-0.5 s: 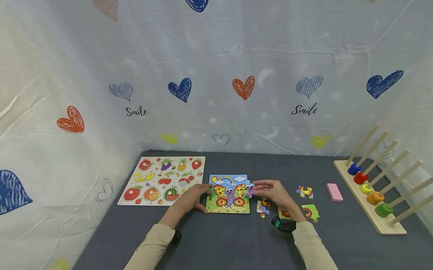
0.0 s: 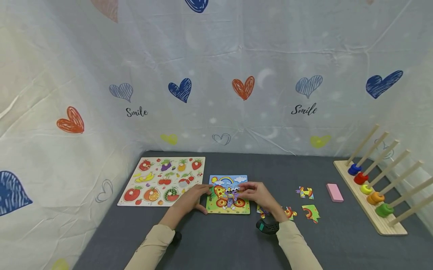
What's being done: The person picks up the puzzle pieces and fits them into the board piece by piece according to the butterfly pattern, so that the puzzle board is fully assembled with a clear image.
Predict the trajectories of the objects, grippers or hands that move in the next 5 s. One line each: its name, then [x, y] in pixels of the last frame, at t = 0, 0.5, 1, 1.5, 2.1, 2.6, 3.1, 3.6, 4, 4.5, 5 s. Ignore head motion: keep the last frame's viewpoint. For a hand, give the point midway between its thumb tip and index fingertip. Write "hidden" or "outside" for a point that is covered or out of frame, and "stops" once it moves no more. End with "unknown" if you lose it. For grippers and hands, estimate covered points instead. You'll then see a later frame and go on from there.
right hand: [237, 191] [232, 192] [229, 192] [229, 193] [229, 193] [229, 192] [229, 192] [243, 186] [270, 184] [300, 186] [308, 189]

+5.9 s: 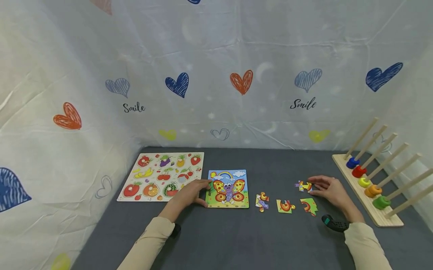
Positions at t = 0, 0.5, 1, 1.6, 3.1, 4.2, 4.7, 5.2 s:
yellow wing puzzle piece: [304, 186] [303, 186] [301, 185] [284, 183] [240, 184] stops
right hand: [308, 186] [306, 186] [306, 186] [289, 184] [244, 185] [239, 187] stops

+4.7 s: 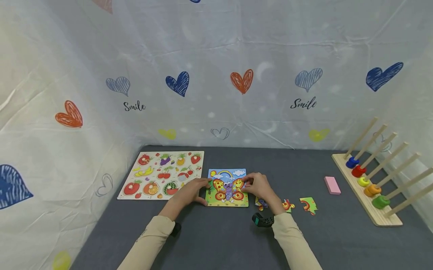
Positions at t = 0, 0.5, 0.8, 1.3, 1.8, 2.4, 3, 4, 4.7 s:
purple butterfly body puzzle piece: [261, 203] [261, 203] [261, 203] [261, 203] [261, 203] [261, 200] [261, 201] [261, 197] [237, 197]
right hand: [240, 186] [239, 188] [238, 187] [239, 186] [254, 184] [263, 199] [262, 201] [264, 199] [242, 196]

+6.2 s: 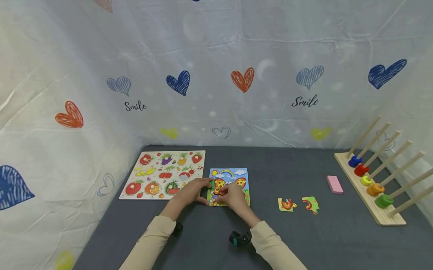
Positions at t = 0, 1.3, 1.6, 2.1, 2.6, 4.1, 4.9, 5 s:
purple butterfly body puzzle piece: [218, 197] [223, 196] [224, 197] [232, 200] [232, 200] [232, 197] [251, 196] [260, 187]
right hand: [216, 196] [222, 197] [221, 198] [230, 201] [231, 201] [230, 198] [253, 192] [262, 189]

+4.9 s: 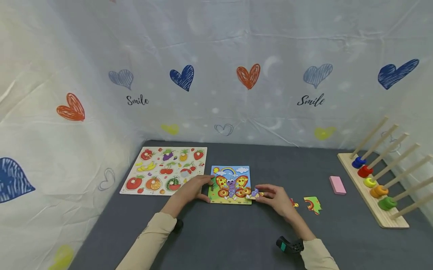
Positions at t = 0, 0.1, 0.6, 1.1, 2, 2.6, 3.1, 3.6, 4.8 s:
purple butterfly body puzzle piece: [253, 194] [262, 186] [273, 186] stops
green corner puzzle piece: [313, 204] [313, 204] [313, 204] [313, 206] [314, 213] [309, 209] [310, 211] [309, 211] [277, 197]
right hand: [255, 191] [264, 188] [300, 192] [309, 202] [312, 210] [310, 212] [313, 211] [311, 210] [280, 198]

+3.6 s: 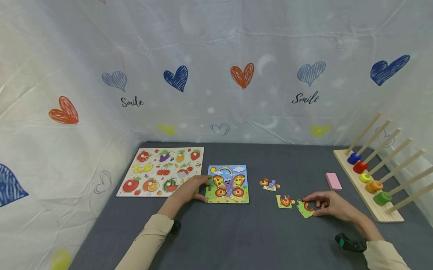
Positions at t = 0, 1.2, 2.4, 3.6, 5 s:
green corner puzzle piece: [305, 208] [274, 195] [216, 193] stops
right hand: [307, 207] [276, 196] [219, 193] [214, 192] [235, 186]

